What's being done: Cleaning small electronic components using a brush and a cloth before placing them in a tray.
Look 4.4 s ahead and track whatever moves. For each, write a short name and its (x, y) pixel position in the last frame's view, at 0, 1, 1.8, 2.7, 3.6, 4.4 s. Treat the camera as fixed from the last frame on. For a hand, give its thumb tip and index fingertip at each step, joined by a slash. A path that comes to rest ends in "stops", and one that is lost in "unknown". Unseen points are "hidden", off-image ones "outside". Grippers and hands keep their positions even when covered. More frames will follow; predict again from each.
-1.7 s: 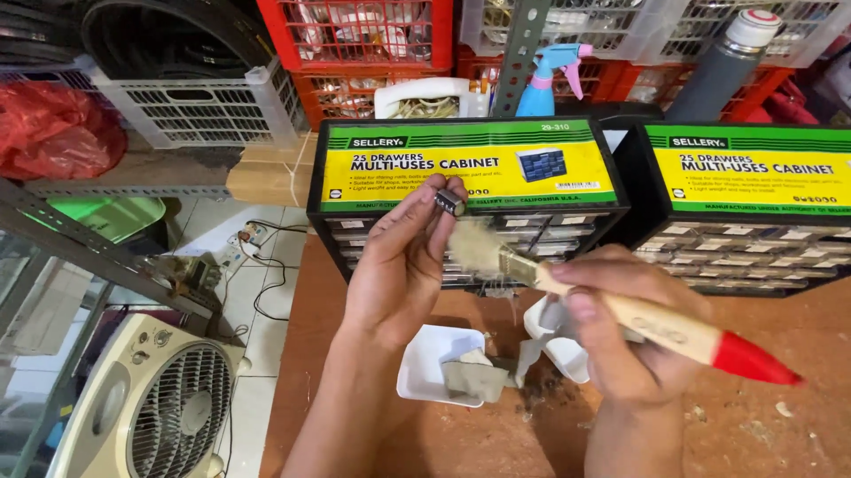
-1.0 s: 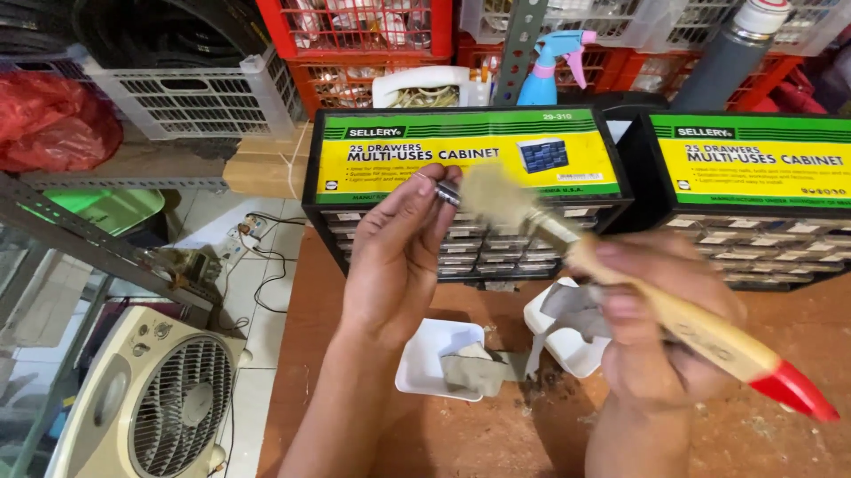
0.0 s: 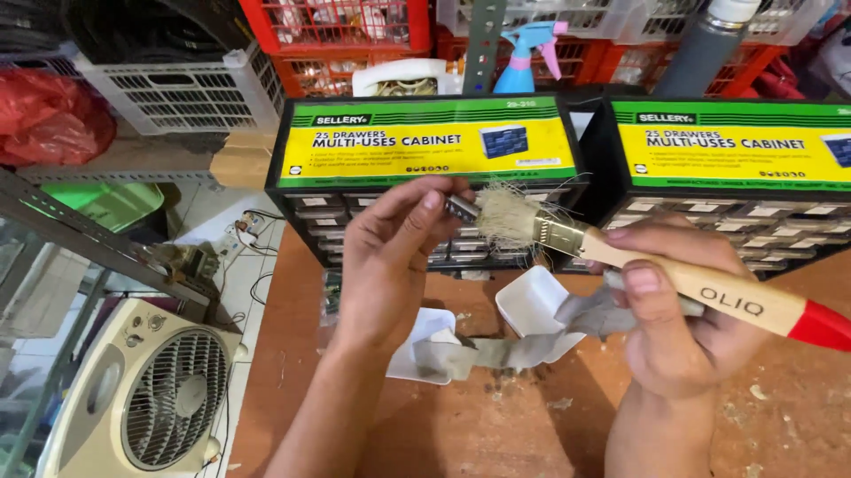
small black capacitor: (461, 208) (487, 202) (475, 217) (518, 182) (532, 200) (518, 171)
wooden paintbrush with red tip: (665, 274) (673, 263) (581, 280) (765, 261) (767, 267) (730, 281)
grey cloth strip: (552, 343) (557, 327) (543, 308) (629, 335) (603, 349) (598, 341)
left hand: (437, 203)/(450, 184) (468, 198)/(481, 188) (463, 215)/(471, 214) (499, 180)/(501, 163) (508, 200)/(508, 180) (492, 171)/(500, 154)
right hand: (639, 270)/(634, 241) (637, 260)/(628, 229) (585, 306)/(572, 270) (726, 258)/(707, 226) (751, 259)/(738, 234) (702, 276)/(675, 241)

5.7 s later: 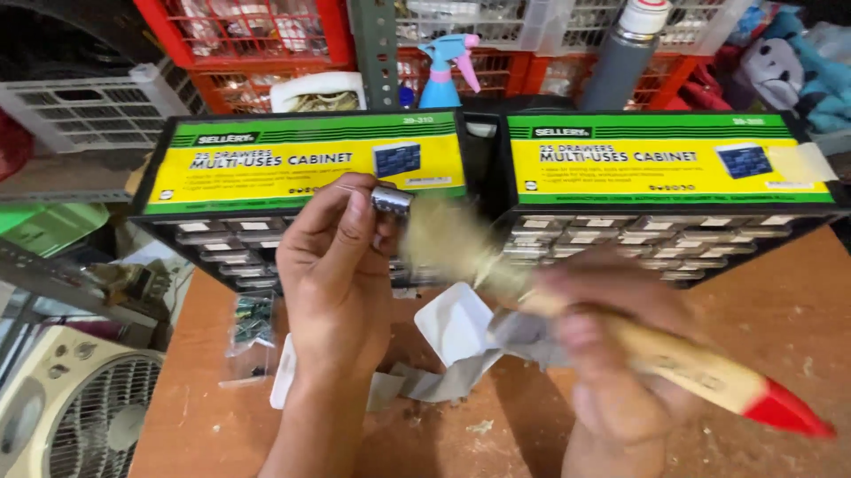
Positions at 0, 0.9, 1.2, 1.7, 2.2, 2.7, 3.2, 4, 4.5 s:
small black capacitor: (391, 200) (427, 197) (439, 205) (439, 199) (430, 205) hidden hidden (461, 226) (466, 218)
wooden paintbrush with red tip: (618, 335) (635, 312) (633, 311) (649, 317) (625, 337) (652, 342) (655, 336) (653, 326) (648, 346)
grey cloth strip: (479, 361) (508, 359) (519, 344) (538, 364) (508, 379) (517, 392) (519, 395) (513, 396) (506, 397)
left hand: (360, 204)/(365, 186) (399, 202)/(406, 184) (409, 204)/(415, 191) (409, 199)/(406, 185) (418, 206)/(415, 188) (460, 223)/(463, 205) (467, 230)/(467, 211) (441, 211)/(443, 204) (440, 207)/(453, 193)
right hand: (574, 329)/(555, 290) (634, 348)/(623, 265) (615, 322)/(627, 264) (617, 319)/(601, 268) (586, 331)/(573, 284) (602, 328)/(607, 291) (603, 328)/(616, 293) (605, 313)/(599, 283) (582, 316)/(570, 294)

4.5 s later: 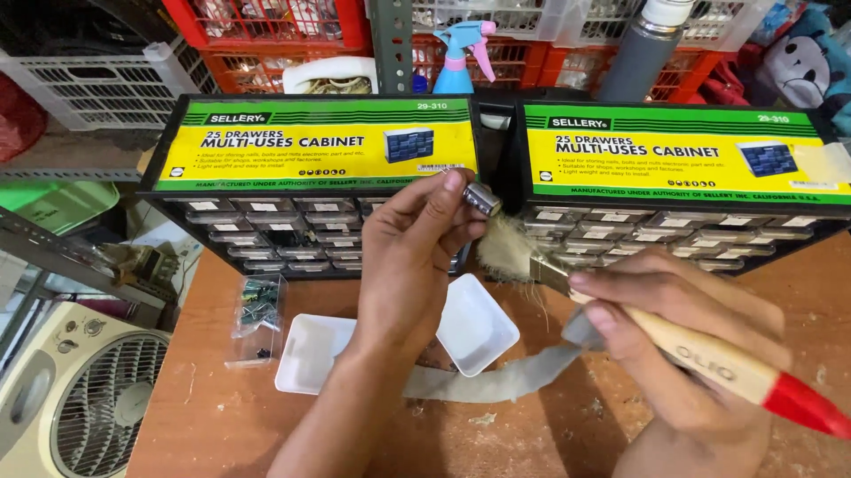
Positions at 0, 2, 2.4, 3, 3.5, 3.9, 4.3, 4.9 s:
wooden paintbrush with red tip: (665, 332) (820, 294) (811, 258) (814, 278) (818, 304) (532, 207) (543, 213) (621, 225)
grey cloth strip: (516, 380) (621, 367) (609, 344) (611, 361) (613, 385) (521, 363) (508, 360) (520, 357)
Sellery 25-drawer cabinet: (316, 183) (316, 183) (316, 183) (316, 183) (316, 183) (316, 183) (353, 188) (455, 184)
Sellery 25-drawer cabinet: (678, 189) (672, 195) (659, 195) (761, 205) (712, 199) stops
left hand: (455, 188)/(469, 174) (519, 219)/(531, 214) (514, 222)/(524, 224) (647, 224)/(662, 227) (523, 264)/(531, 261) (111, 243)/(132, 217) (241, 246)/(241, 214) (303, 219)/(324, 213)
right hand: (597, 301)/(585, 278) outside outside unknown

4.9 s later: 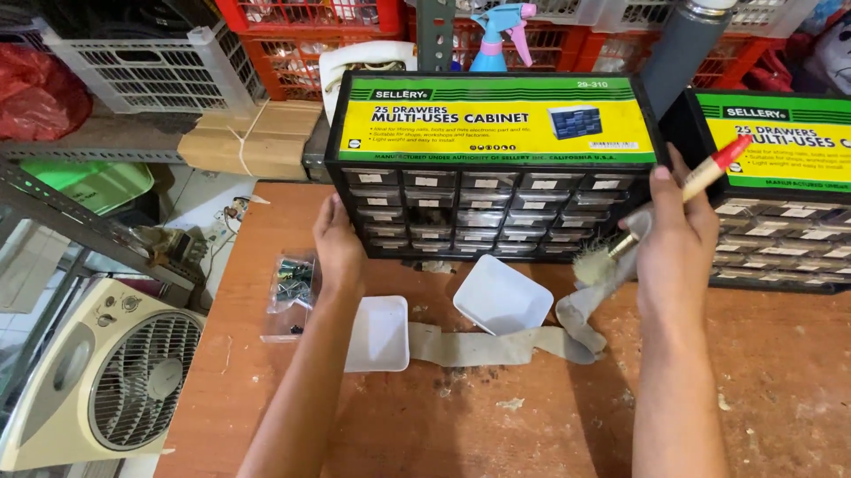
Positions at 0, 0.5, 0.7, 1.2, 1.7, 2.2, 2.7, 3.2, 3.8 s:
small black capacitor: hidden (464, 262) (465, 264) (459, 265) (453, 262) (458, 265) (464, 267) (449, 268) (377, 232)
wooden paintbrush with red tip: (662, 210) (616, 257) (584, 268) (559, 306) (550, 322) (548, 315) (573, 307) (559, 320) (457, 262)
grey cloth strip: (552, 340) (544, 339) (531, 341) (517, 344) (501, 350) (505, 348) (507, 347) (499, 348) (539, 341)
left hand: (338, 199)/(359, 193) (449, 254)/(474, 254) (451, 257)/(462, 238) (456, 276)/(454, 253) (444, 268)/(445, 248) (460, 284)/(460, 256) (460, 284)/(464, 259) (443, 273)/(447, 259) (382, 241)/(383, 224)
right hand: (662, 174)/(670, 144) (619, 230)/(584, 233) (580, 260)/(567, 245) (544, 310)/(536, 297) (536, 318)/(520, 312) (539, 317)/(529, 301) (568, 315)/(560, 293) (552, 317)/(535, 312) (425, 369)/(437, 338)

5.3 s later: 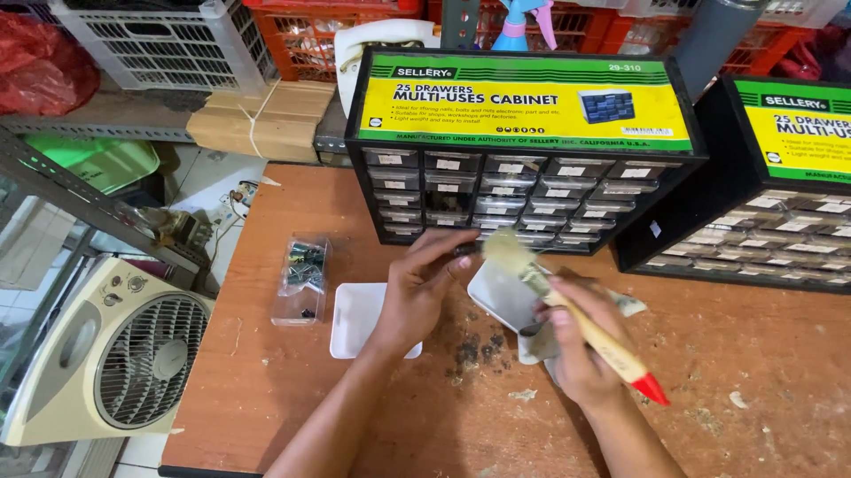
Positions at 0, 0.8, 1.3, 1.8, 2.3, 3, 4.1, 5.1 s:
small black capacitor: (467, 248) (468, 249) (455, 241) (468, 259) (470, 261) (517, 312) (489, 271) (479, 262)
wooden paintbrush with red tip: (574, 316) (603, 307) (560, 277) (565, 314) stops
grey cloth strip: (552, 343) (556, 345) (565, 339) (565, 343) (595, 349) (670, 296) (521, 334) (511, 327)
left hand: (468, 260)/(474, 232) (469, 261)/(470, 240) (456, 251)/(457, 231) (475, 269)/(471, 246) (472, 273)/(478, 250) (527, 319)/(539, 302) (496, 282)/(492, 257) (493, 271)/(480, 248)
right hand: (557, 315)/(552, 289) (577, 291)/(556, 283) (557, 263)/(577, 252) (572, 336)/(565, 335) (622, 334)/(611, 325) (690, 271)/(708, 244) (499, 294)/(511, 277) (503, 290)/(493, 264)

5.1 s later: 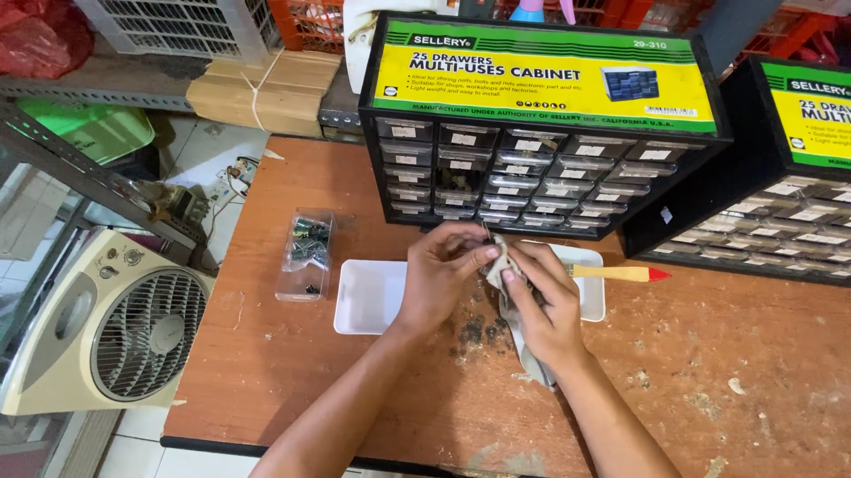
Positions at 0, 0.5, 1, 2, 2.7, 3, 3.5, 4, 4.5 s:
grey cloth strip: (519, 308) (525, 310) (541, 291) (556, 312) (524, 334) (506, 327) (480, 306) (487, 296) (486, 286)
white plastic tray: (374, 296) (374, 296) (374, 296) (452, 278) (463, 302) stops
clear plastic drawer of components: (307, 255) (307, 255) (307, 255) (309, 251) (341, 257) (428, 252) (441, 257) (451, 237) (454, 225)
left hand: (503, 251)/(489, 228) (499, 263)/(494, 239) (474, 248)/(476, 245) (337, 278)/(293, 232) (361, 280)/(331, 246) (441, 293)/(405, 250) (463, 283)/(425, 248) (456, 280)/(429, 219) (452, 264)/(426, 207)
right hand: (511, 271)/(502, 244) (507, 266)/(515, 247) (562, 247)/(558, 246) (479, 324)/(487, 325) (497, 349)/(502, 303) (457, 348)/(489, 266) (452, 311)/(455, 267) (467, 288)/(468, 280) (458, 271)/(465, 265)

